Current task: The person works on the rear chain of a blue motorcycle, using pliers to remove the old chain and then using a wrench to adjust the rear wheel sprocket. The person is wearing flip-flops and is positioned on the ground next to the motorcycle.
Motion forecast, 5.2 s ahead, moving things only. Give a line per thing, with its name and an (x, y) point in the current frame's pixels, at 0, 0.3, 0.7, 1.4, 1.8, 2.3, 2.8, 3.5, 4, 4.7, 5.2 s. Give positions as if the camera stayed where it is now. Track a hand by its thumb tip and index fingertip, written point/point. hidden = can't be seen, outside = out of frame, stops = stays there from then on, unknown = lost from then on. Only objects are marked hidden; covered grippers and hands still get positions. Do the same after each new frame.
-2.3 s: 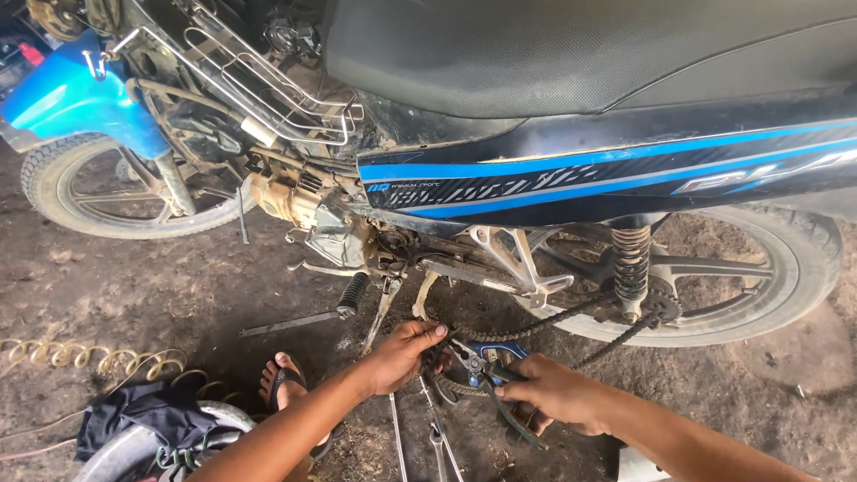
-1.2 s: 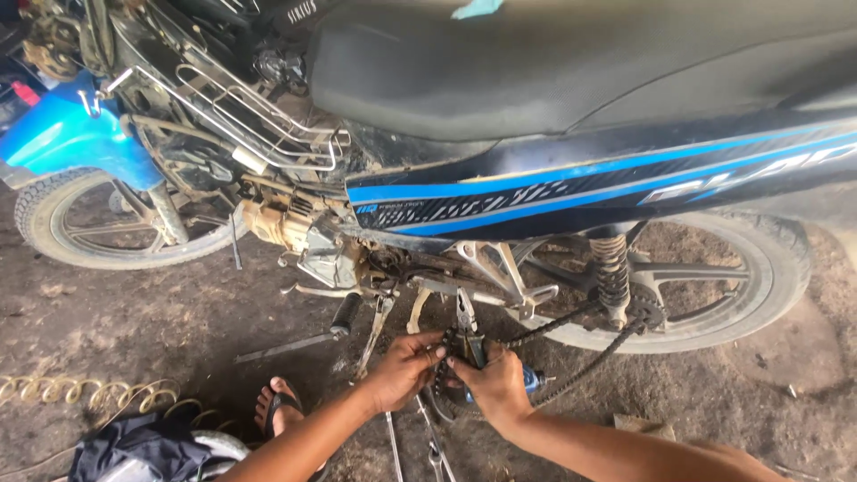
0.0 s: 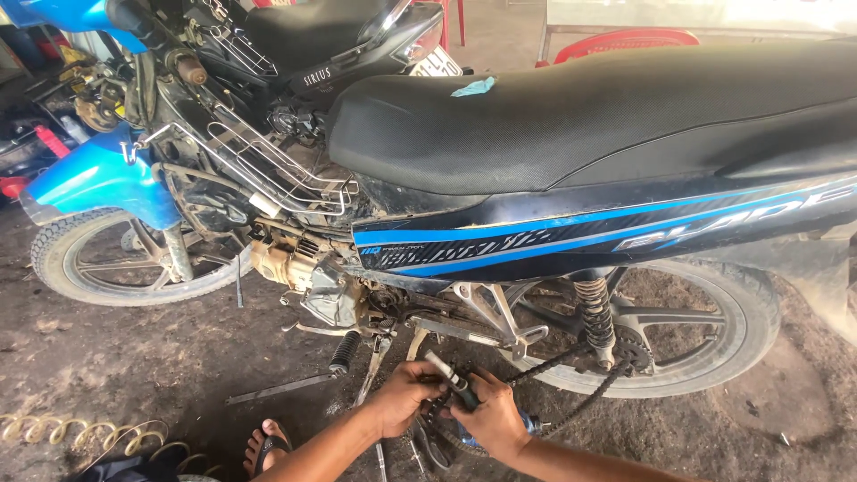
motorcycle drive chain: (533, 371) (533, 371) (533, 375) (523, 386) (505, 378) (508, 381) (502, 366) (489, 370) (484, 387) (484, 368) (485, 370)
combination pliers with dark green handles: (455, 383) (458, 385) (457, 392) (459, 412) (465, 433) (459, 405) (466, 399) (431, 394) (438, 429) (446, 413) (447, 411)
left hand: (444, 390)/(448, 382) (447, 388)/(451, 383) (446, 385)/(453, 376) (426, 420)/(422, 413) (414, 414)/(411, 406) (427, 375)/(420, 377) (389, 311)/(424, 349) (388, 321)/(420, 357) (395, 339)/(403, 376) (386, 322)/(387, 344) (385, 324)/(386, 340)
right hand: (448, 407)/(454, 388) (456, 404)/(460, 392) (460, 408)/(464, 396) (478, 440)/(477, 435) (481, 454)/(479, 434) (470, 432)/(476, 424) (447, 399)/(462, 377) (429, 419)/(430, 408) (426, 430)/(428, 430) (418, 436)/(419, 440) (415, 437)/(419, 439)

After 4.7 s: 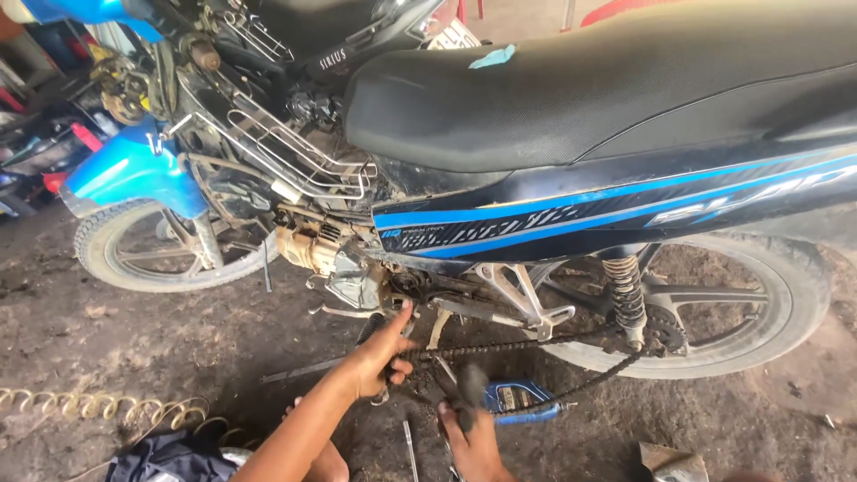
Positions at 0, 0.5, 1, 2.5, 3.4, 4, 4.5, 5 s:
motorcycle drive chain: (506, 347) (507, 349) (508, 355) (510, 356) (514, 354) (511, 354) (525, 347) (524, 364)
combination pliers with dark green handles: (469, 391) (470, 389) (448, 408) (446, 390) (452, 392) (457, 377) (460, 374) (457, 398)
left hand: (406, 302)/(409, 324) (406, 304)/(407, 320) (424, 343)/(415, 353) (423, 340)/(424, 341) (421, 337)/(423, 341) (428, 353)/(427, 339) (432, 348)/(431, 352) (433, 343)/(433, 349)
right hand: (441, 413)/(443, 417) (439, 414)/(442, 416) (434, 423)/(438, 423) (440, 406)/(447, 406) (443, 411)/(451, 424) (453, 399)/(458, 413) (472, 396)/(481, 374) (469, 402)/(471, 401)

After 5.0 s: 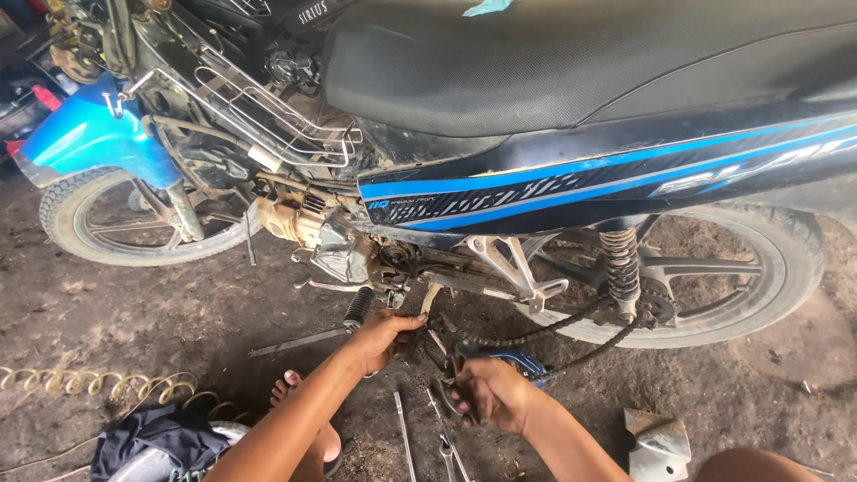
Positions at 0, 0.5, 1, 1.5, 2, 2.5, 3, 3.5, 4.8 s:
motorcycle drive chain: (516, 340) (515, 340) (545, 341) (577, 365) (575, 368) (574, 370) (568, 373) (595, 363) (713, 306)
combination pliers with dark green handles: (447, 375) (456, 354) (468, 347) (476, 339) (475, 342) (493, 327) (492, 327) (554, 337) (843, 236)
left hand: (423, 320)/(424, 325) (422, 321)/(422, 324) (421, 318)/(425, 318) (450, 335)/(451, 336) (451, 333)/(456, 330) (459, 329)/(456, 317) (458, 325)/(462, 323) (456, 380)/(458, 374) (514, 411)/(515, 392)
right hand: (460, 378)/(462, 377) (467, 384)/(474, 362) (470, 380)/(480, 372) (456, 357)/(469, 342) (462, 350)/(485, 331) (468, 339)/(471, 325) (470, 338)/(473, 324) (541, 331)/(547, 335) (799, 234)/(835, 234)

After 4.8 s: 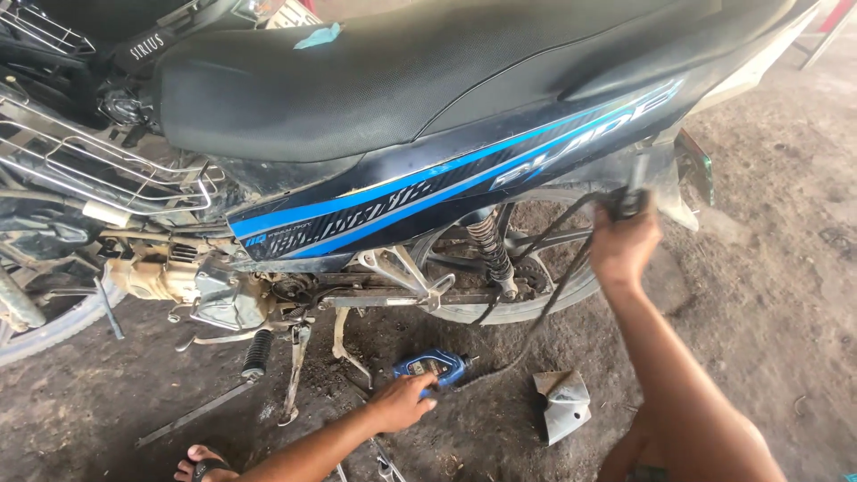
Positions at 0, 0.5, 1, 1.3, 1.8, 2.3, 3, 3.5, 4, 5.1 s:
motorcycle drive chain: (562, 268) (651, 279) (633, 364) (612, 377) stops
combination pliers with dark green handles: (631, 194) (574, 302) (534, 377) (516, 412) (458, 446) (463, 448) (478, 439) stops
T-handle socket wrench: (341, 474) (341, 474) (341, 474) (341, 474) (341, 474) (352, 376) (376, 362) (447, 316) (604, 313) (612, 266)
left hand: (433, 405)/(432, 388) (402, 432)/(405, 412) (343, 425)/(343, 415) (330, 468)/(332, 468) outside outside outside/(376, 476) (389, 464)/(398, 449) (531, 361)/(534, 353) (487, 295)/(480, 283)
right hand: (602, 198)/(622, 195) (674, 221)/(695, 211) (582, 381)/(589, 363) (514, 431)/(507, 409) (448, 464)/(439, 447) (449, 476)/(440, 457) (433, 443)/(429, 447) (438, 424)/(434, 439) (608, 329)/(600, 349) (657, 263)/(647, 286)

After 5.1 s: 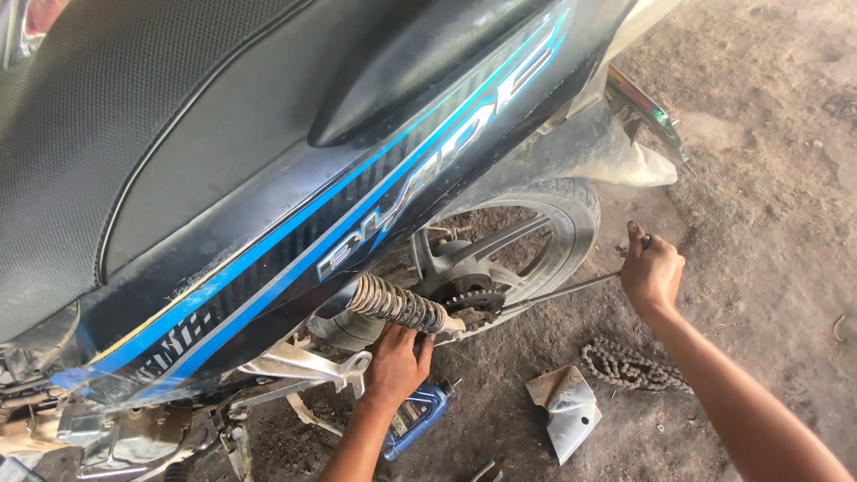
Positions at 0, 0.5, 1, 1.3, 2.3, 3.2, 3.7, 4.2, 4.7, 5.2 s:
T-handle socket wrench: (562, 291) (552, 290) (634, 270) hidden hidden hidden hidden hidden hidden hidden
left hand: (431, 336)/(421, 320) (431, 335)/(422, 315) (433, 336)/(424, 321) (420, 391)/(420, 354) outside outside outside outside unknown
right hand: (634, 227)/(630, 256) (602, 241)/(609, 248) (681, 249)/(676, 260) (620, 358)/(615, 378) outside outside outside outside outside outside

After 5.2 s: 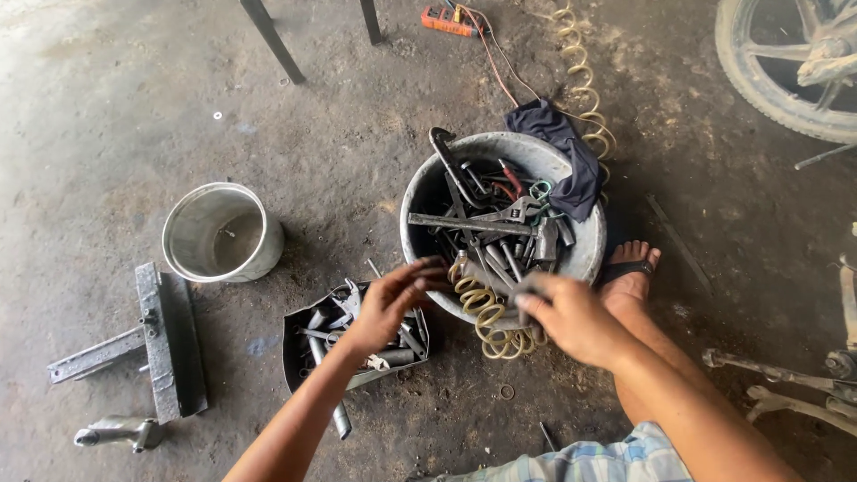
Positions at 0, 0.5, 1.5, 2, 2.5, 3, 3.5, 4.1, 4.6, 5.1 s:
small combination wrench: (493, 284) (633, 250) (646, 269) (646, 239) (557, 236) (551, 233) (569, 247) (726, 296) outside outside
yellow coiled air hose: (491, 319) (491, 319) (492, 361) (503, 351) (503, 351) (503, 351) (503, 351) (503, 351) (503, 351) hidden
long silver socket tube: (329, 391) (329, 391) (329, 391) (329, 391) (330, 390) (382, 329) (401, 318) (401, 318) hidden hidden
left hand: (422, 288)/(433, 267) (415, 322)/(415, 311) (477, 383)/(483, 371) (411, 353)/(413, 334) (321, 361)/(312, 369) (343, 318)/(359, 329) (335, 365)/(342, 359) (416, 251)/(412, 245) (832, 296)/(856, 280) outside
right hand: (518, 305)/(512, 304) (600, 247)/(576, 268) (621, 276)/(613, 287) (617, 248)/(614, 267) (539, 254)/(552, 266) (537, 257)/(558, 266) (554, 270)/(572, 280) (599, 222)/(589, 205) (855, 360)/outside outside

